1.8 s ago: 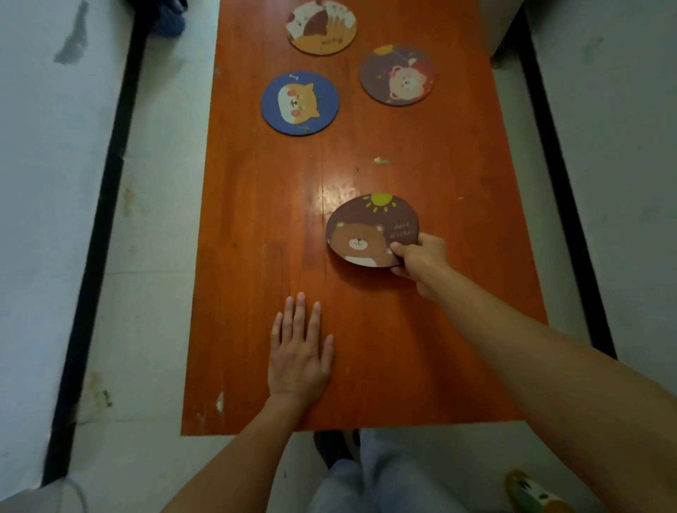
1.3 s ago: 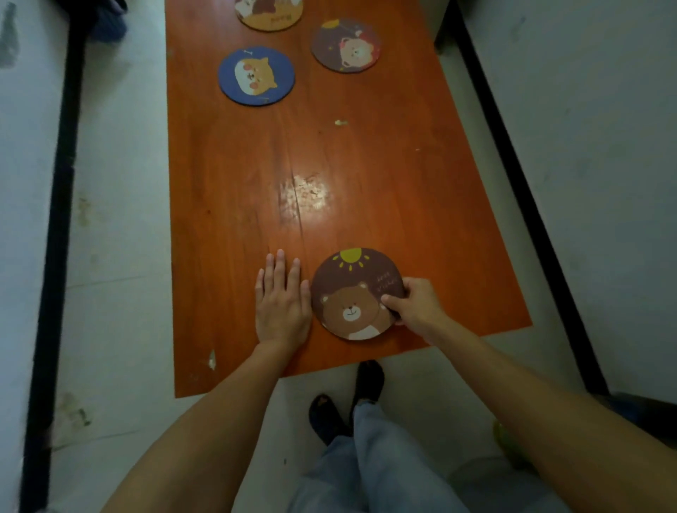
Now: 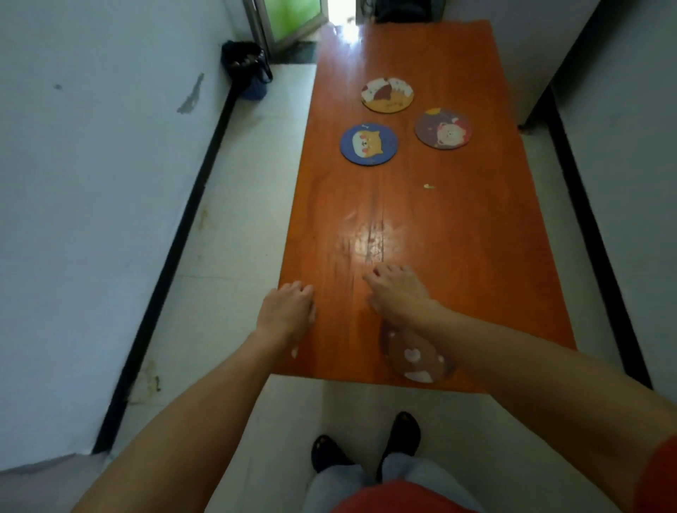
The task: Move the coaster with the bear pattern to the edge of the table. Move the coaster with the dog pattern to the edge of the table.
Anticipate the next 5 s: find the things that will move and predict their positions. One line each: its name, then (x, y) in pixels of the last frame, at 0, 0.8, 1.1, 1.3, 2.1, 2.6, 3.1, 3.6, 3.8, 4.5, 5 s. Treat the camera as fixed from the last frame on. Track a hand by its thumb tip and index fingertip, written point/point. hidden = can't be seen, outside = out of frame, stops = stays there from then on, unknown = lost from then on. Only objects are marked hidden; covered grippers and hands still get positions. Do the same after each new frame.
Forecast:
blue coaster with dog: (369, 144) (369, 144) (369, 144) (369, 144) (369, 144) (369, 144) (372, 155) (341, 155) (338, 150) (335, 147) (334, 143)
left hand: (314, 299)/(308, 297) (74, 232)/(75, 231) (112, 175)/(114, 175) (140, 134)/(142, 134) (275, 63)/(278, 65) (335, 100)/(343, 104) (335, 116)/(353, 120) (334, 116)/(352, 120) (334, 116)/(352, 119) (334, 116)/(351, 118) (324, 45)/(329, 50)
right hand: (371, 290)/(371, 277) (163, 211)/(174, 200) (192, 169)/(202, 162) (213, 143)/(222, 138) (311, 102)/(326, 106) (366, 136)/(383, 144) (366, 149)/(369, 167) (342, 157)/(345, 164) (338, 156)/(331, 159) (337, 151)/(348, 159) (355, 65)/(365, 65)

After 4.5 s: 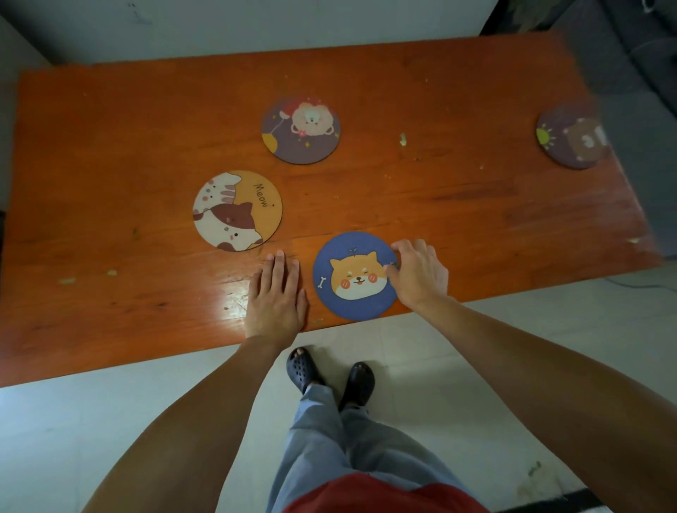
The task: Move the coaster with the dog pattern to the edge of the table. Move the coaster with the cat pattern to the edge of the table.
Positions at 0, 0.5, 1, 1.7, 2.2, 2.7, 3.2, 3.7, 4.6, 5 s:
orange coaster with cats: (237, 210) (237, 210) (237, 210) (237, 210) (237, 210) (236, 211) (232, 210) (107, 216) (69, 220) (75, 222)
left hand: (300, 291)/(290, 267) (174, 329)/(175, 321) outside outside (46, 166)/(61, 162) (85, 173)/(119, 165) (88, 173)/(123, 164) (72, 168)/(109, 161) (16, 185)/(61, 173) (16, 174)/(47, 171)
right hand: (387, 261)/(394, 244) (257, 242)/(249, 224) outside (20, 191)/(34, 169) (157, 193)/(183, 182) (224, 222)/(251, 250) (213, 230)/(221, 236) (84, 239)/(93, 242) (43, 240)/(49, 258) (43, 237)/(72, 251)

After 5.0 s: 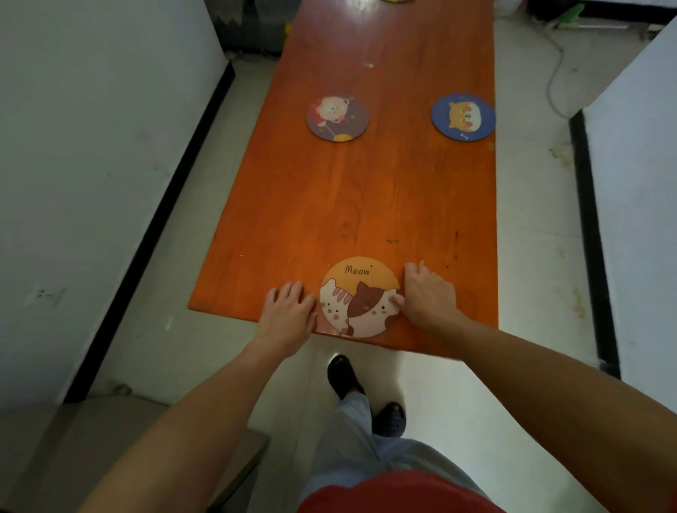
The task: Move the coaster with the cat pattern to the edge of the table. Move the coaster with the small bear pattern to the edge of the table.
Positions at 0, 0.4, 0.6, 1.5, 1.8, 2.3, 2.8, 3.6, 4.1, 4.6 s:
purple coaster with small bear and balloon: (337, 117) (337, 117) (337, 117) (337, 117) (337, 117) (337, 117) (337, 117) (339, 114) (303, 92) (298, 92)
left hand: (316, 311)/(312, 297) (264, 228)/(260, 228) (229, 177)/(226, 175) (156, 109)/(161, 110) (112, 85)/(123, 86) (178, 50)/(187, 52) (264, 33)/(271, 39) (303, 71)/(320, 78) stops
right hand: (388, 293)/(408, 272) (343, 207)/(352, 193) (303, 165)/(310, 154) (237, 109)/(248, 104) (189, 104)/(201, 96) (244, 89)/(256, 85) (307, 84)/(320, 87) (332, 125)/(324, 119) (296, 106)/(292, 98) (294, 101)/(286, 103)

